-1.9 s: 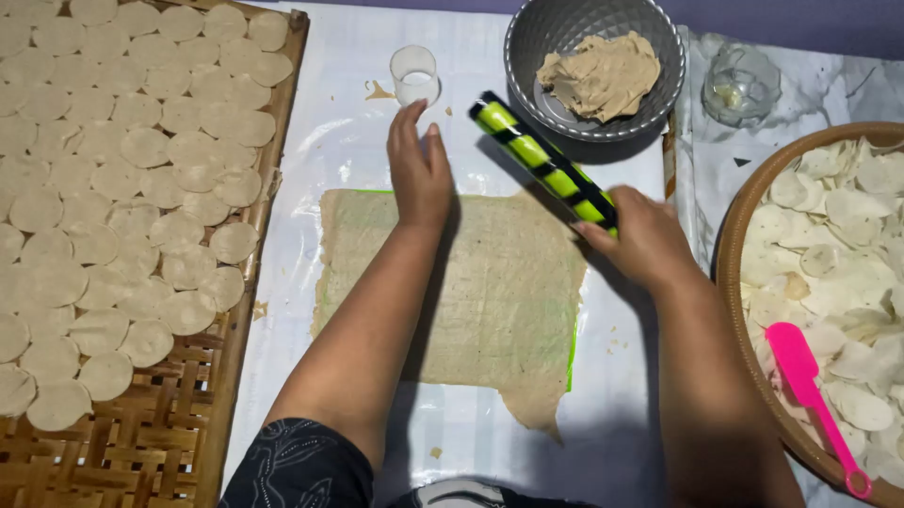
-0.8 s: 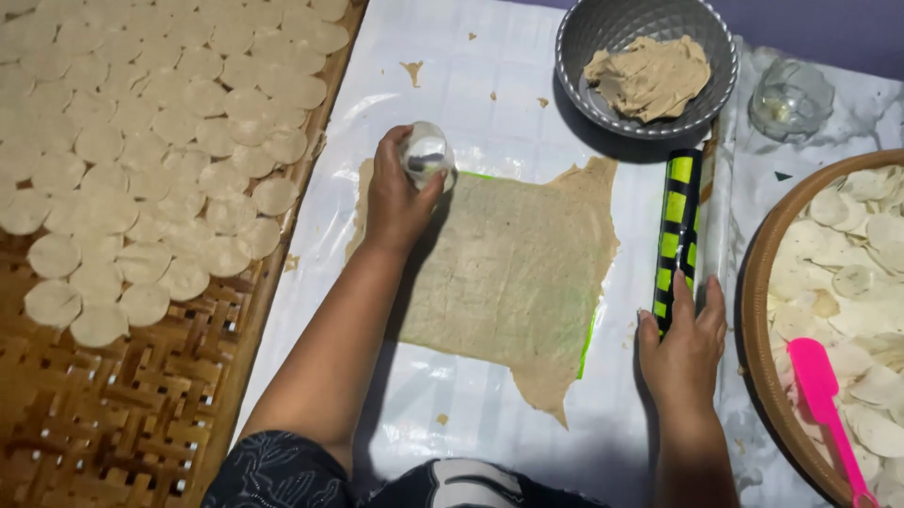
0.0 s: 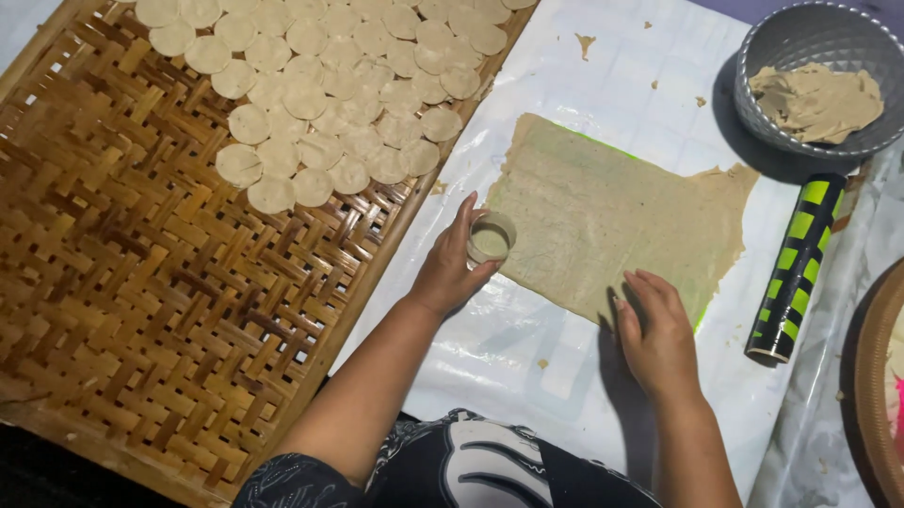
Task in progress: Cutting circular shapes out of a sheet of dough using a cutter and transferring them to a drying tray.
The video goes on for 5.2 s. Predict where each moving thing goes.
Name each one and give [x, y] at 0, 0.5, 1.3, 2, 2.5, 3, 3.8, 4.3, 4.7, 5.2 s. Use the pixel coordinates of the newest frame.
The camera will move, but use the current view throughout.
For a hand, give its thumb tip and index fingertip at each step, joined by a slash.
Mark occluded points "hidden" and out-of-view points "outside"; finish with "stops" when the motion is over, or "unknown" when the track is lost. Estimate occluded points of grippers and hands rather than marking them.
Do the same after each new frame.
clear plastic round cutter: [490, 237] [491, 237] [488, 237] [490, 233] [540, 253] [536, 256] [585, 280] [585, 274] [648, 295] [633, 304]
left hand: [498, 264]/[471, 192] [481, 273]/[457, 199] [474, 271]/[459, 199] [474, 267]/[467, 208] [467, 253]/[469, 213] [467, 253]/[468, 212] [465, 251]/[468, 210] [464, 251]/[469, 211] stops
right hand: [622, 303]/[627, 275] [480, 253]/[489, 195] [470, 242]/[498, 216] [472, 232]/[500, 209] [523, 254]/[546, 229] [519, 261]/[538, 236] [565, 283]/[587, 258] [564, 273]/[589, 254] [632, 291]/[652, 268] [610, 302]/[634, 281]

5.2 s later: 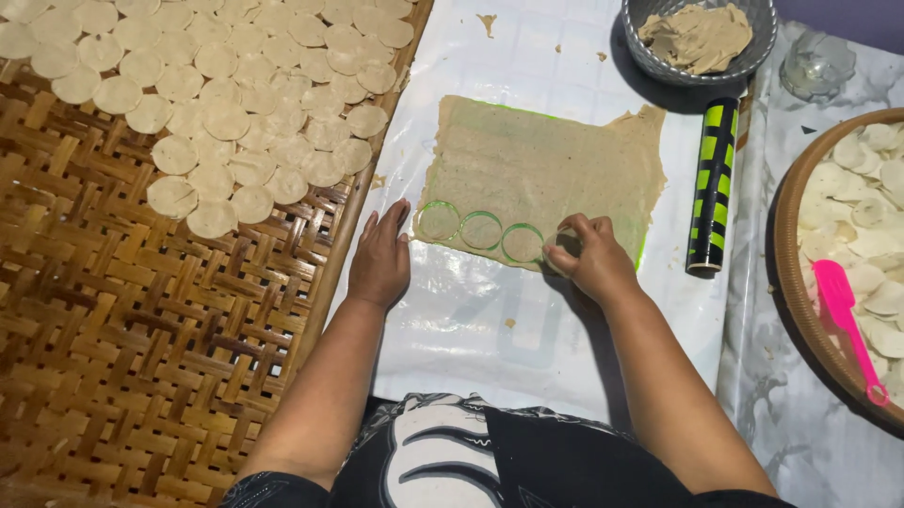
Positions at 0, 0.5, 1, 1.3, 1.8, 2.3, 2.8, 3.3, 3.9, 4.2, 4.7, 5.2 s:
clear plastic round cutter: [565, 248] [596, 245] [612, 263] [610, 262] [642, 217] [631, 218] [608, 209] [582, 211] [553, 202] [538, 204] [534, 203] [494, 193]
right hand: [545, 252]/[563, 230] [584, 236]/[598, 215] [592, 268]/[608, 243] [590, 265]/[607, 244] [631, 209]/[646, 190] [611, 216]/[630, 201] [590, 208]/[607, 184] [565, 207]/[584, 192] [537, 201]/[554, 175] [519, 206]/[536, 185] [517, 203]/[535, 183] [478, 193]/[495, 173]

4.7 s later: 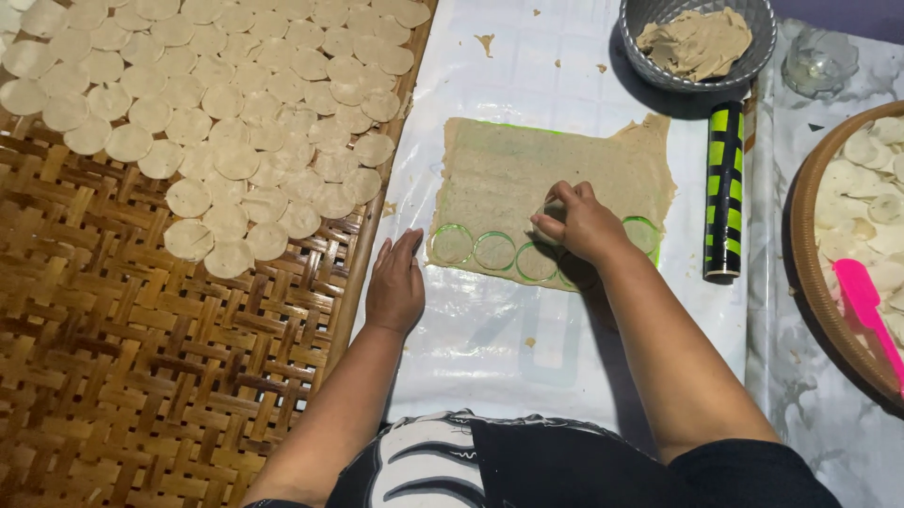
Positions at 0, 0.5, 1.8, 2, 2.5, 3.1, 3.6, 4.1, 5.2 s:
clear plastic round cutter: [551, 220] [510, 212] [466, 202] [468, 205] [455, 161] [483, 155] [495, 166] [537, 171] [581, 183]
right hand: [534, 221]/[550, 200] [495, 214]/[510, 193] [451, 206]/[466, 185] [453, 208]/[467, 188] [437, 166]/[452, 146] [466, 142]/[487, 126] [476, 160]/[499, 147] [521, 168]/[535, 150] [565, 182]/[577, 166]

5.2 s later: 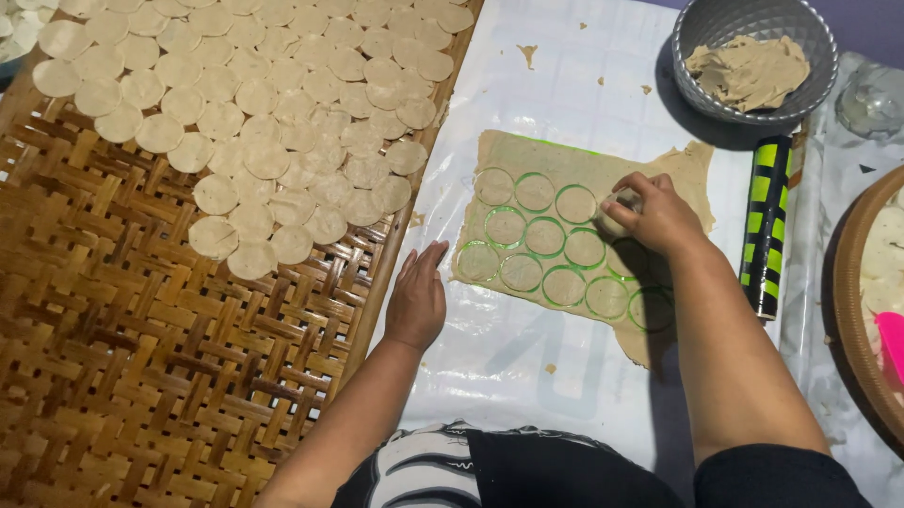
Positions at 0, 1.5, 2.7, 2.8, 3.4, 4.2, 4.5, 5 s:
clear plastic round cutter: [620, 210] [725, 188] [688, 177] [669, 181] [649, 178] [605, 167] [601, 169] [571, 159]
right hand: [604, 208]/[617, 192] [728, 167]/[742, 167] [680, 160]/[701, 151] [660, 165]/[678, 154] [638, 164]/[657, 161] [594, 154]/[612, 146] [590, 162]/[608, 152] [555, 149]/[574, 137]

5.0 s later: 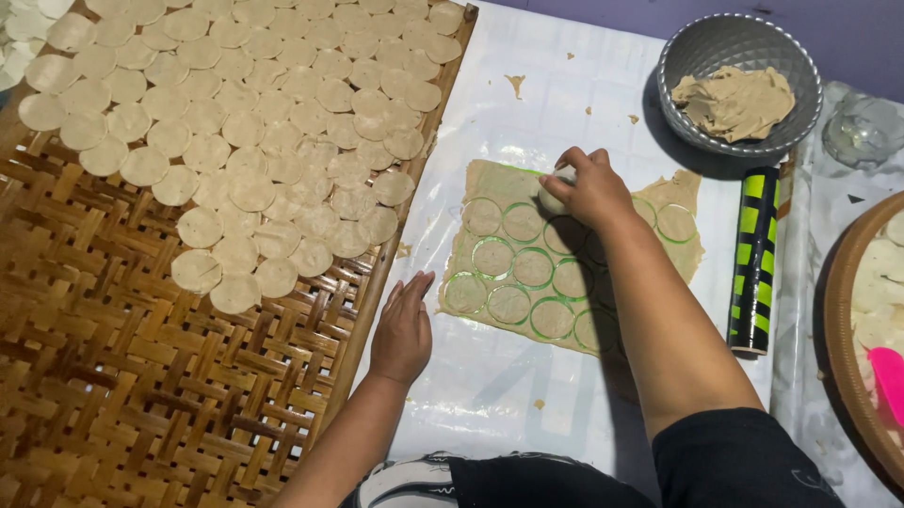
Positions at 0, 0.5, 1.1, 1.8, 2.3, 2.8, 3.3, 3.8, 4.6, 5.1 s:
clear plastic round cutter: [558, 190] [550, 188] [503, 181] [526, 150] [564, 135] stops
crumpled wad of dough scrap: hidden hidden hidden hidden hidden hidden [679, 180] [791, 207] [701, 250] [726, 330]
right hand: [542, 181]/[561, 168] [535, 182]/[552, 167] [488, 174]/[506, 154] [510, 135]/[532, 125] [596, 209]/[595, 206] [719, 282]/[718, 276] [664, 180]/[695, 176] [787, 207]/[820, 188] [691, 251]/[702, 249] [735, 317]/[756, 331]

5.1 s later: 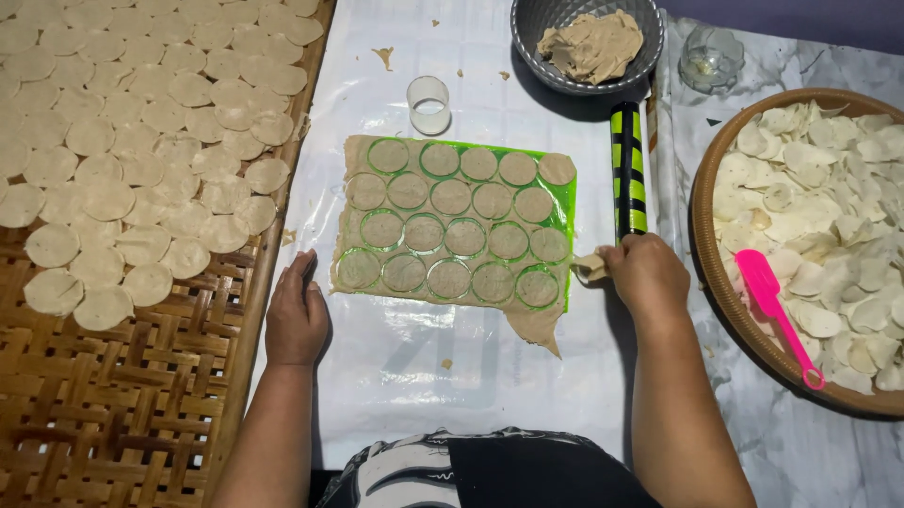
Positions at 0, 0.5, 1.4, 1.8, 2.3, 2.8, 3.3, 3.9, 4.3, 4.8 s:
pink spatula: [775, 312] [775, 312] [775, 312] [775, 312] [775, 312] [775, 312] [775, 312] [775, 312] [766, 296] [654, 246]
strip of dough scrap: hidden hidden [530, 324] [523, 324] [521, 323] [460, 342] [507, 333] stops
right hand: [601, 253]/[621, 263] [569, 268]/[570, 262] [547, 339]/[551, 329] [530, 341]/[533, 333] [525, 341]/[537, 324] [460, 380]/[459, 365] [558, 315]/[554, 298] [561, 296]/[564, 290] [763, 312]/[798, 299] [670, 275]/[659, 240]

